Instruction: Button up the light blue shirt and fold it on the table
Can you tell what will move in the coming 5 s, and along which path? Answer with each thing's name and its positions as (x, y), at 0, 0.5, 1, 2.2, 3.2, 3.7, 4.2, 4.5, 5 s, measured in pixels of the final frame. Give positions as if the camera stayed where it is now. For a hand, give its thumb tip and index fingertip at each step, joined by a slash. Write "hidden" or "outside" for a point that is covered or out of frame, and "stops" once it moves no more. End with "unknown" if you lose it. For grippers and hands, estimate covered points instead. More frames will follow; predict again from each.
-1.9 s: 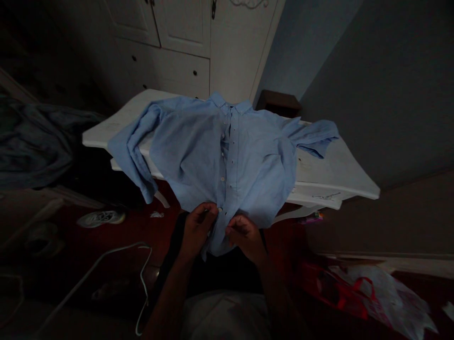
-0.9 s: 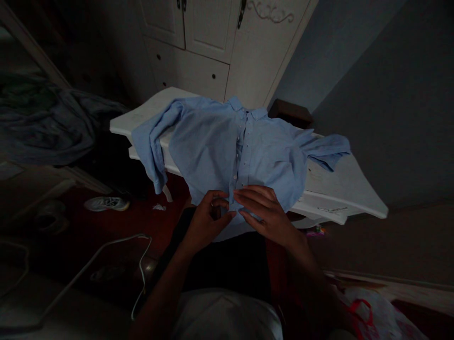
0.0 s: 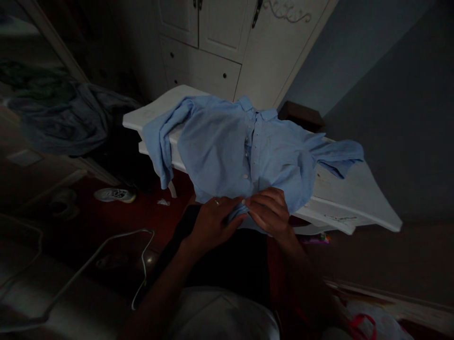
left hand: (244, 217)/(244, 200) (235, 200)/(237, 204) (236, 204)/(238, 208) (239, 203)/(241, 208) (246, 217)/(243, 203) (239, 209)/(242, 202) (242, 204)/(243, 208) stops
right hand: (248, 207)/(242, 207) (249, 212)/(245, 216) (247, 211)/(231, 204) (248, 212)/(243, 213) (243, 206)/(239, 203) (245, 207)/(240, 201) (247, 208)/(241, 205) (248, 209)/(244, 212) (246, 210)/(243, 208)

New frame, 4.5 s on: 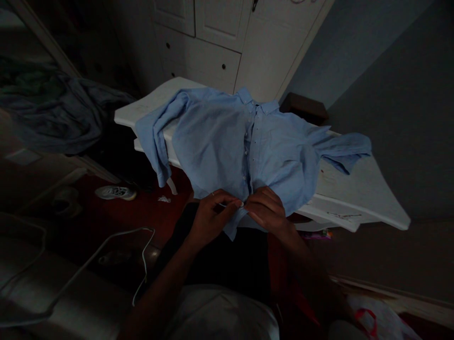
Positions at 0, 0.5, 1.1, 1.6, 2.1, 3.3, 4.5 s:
left hand: (239, 202)/(241, 206) (238, 203)/(240, 208) (235, 211)/(237, 202) (235, 206)/(238, 201) (233, 202)/(237, 205) (235, 207)/(241, 203) (234, 201)/(241, 195)
right hand: (246, 208)/(242, 212) (244, 209)/(241, 208) (241, 206)/(238, 204) (237, 204)/(237, 201) (237, 204)/(238, 200) (246, 204)/(239, 203) (247, 198)/(241, 193)

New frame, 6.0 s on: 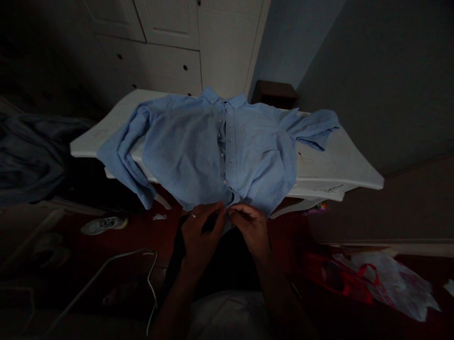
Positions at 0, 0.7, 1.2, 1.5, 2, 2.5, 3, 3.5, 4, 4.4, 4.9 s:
left hand: (224, 212)/(223, 208) (223, 218)/(217, 217) (210, 202)/(211, 199) (223, 188)/(223, 185) (224, 187)/(224, 185) (222, 183)/(223, 179) (226, 184)/(224, 183) (224, 180)/(221, 177) (227, 180)/(225, 178) (228, 183)/(232, 182) (227, 180)/(230, 180)
right hand: (229, 211)/(226, 215) (229, 218)/(228, 221) (255, 199)/(252, 196) (239, 187)/(220, 175) (234, 183)/(226, 183) (230, 183)/(229, 182) (232, 181)/(228, 178) (243, 186)/(234, 187) (244, 187)/(239, 188) (237, 186)/(232, 188) (235, 184)/(228, 183)

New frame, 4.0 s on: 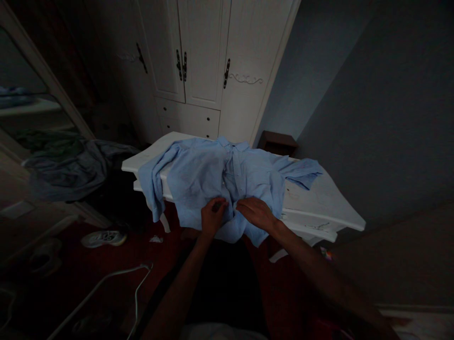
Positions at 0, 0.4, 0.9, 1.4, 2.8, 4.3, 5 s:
right hand: (239, 209)/(235, 210) (233, 206)/(230, 208) (232, 204)/(227, 204) (228, 205)/(225, 200) (227, 194)/(223, 196) (234, 204)/(230, 203) (227, 202)/(225, 206)

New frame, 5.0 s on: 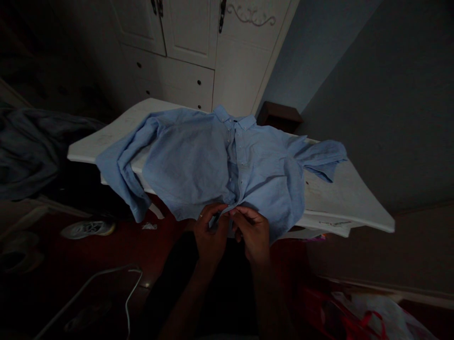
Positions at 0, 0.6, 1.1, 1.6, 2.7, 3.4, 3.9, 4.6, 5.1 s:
left hand: (226, 213)/(228, 209) (230, 217)/(225, 209) (226, 213)/(214, 205) (224, 212)/(210, 212) (227, 180)/(227, 175) (228, 184)/(235, 188) (236, 177)/(241, 179) (236, 176)/(238, 176) (234, 176)/(238, 175)
right hand: (232, 209)/(229, 211) (236, 212)/(229, 215) (236, 215)/(231, 218) (237, 215)/(231, 218) (249, 185)/(234, 171) (246, 180)/(242, 187) (240, 179)/(237, 185) (239, 179)/(237, 182) (240, 180)/(234, 179)

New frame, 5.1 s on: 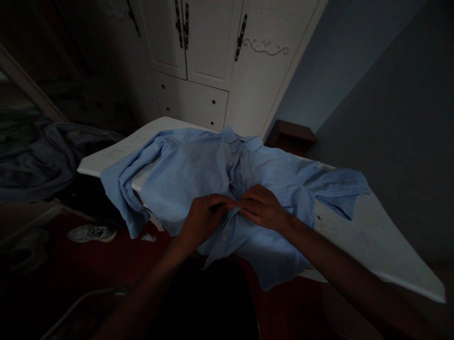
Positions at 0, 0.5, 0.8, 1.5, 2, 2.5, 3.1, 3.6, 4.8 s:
left hand: (233, 205)/(237, 205) (238, 220)/(234, 209) (233, 214)/(232, 208) (232, 213)/(231, 209) (231, 211)/(231, 210) (230, 209)/(231, 207) (228, 212)/(228, 210) (230, 218)/(232, 214) (231, 211)/(232, 215)
right hand: (239, 209)/(233, 207) (238, 211)/(233, 208) (240, 210)/(233, 208) (239, 209)/(233, 209) (238, 208)/(237, 211) (236, 205)/(236, 209) (239, 216)/(235, 217) (235, 214)/(236, 216) (235, 213)/(235, 219)

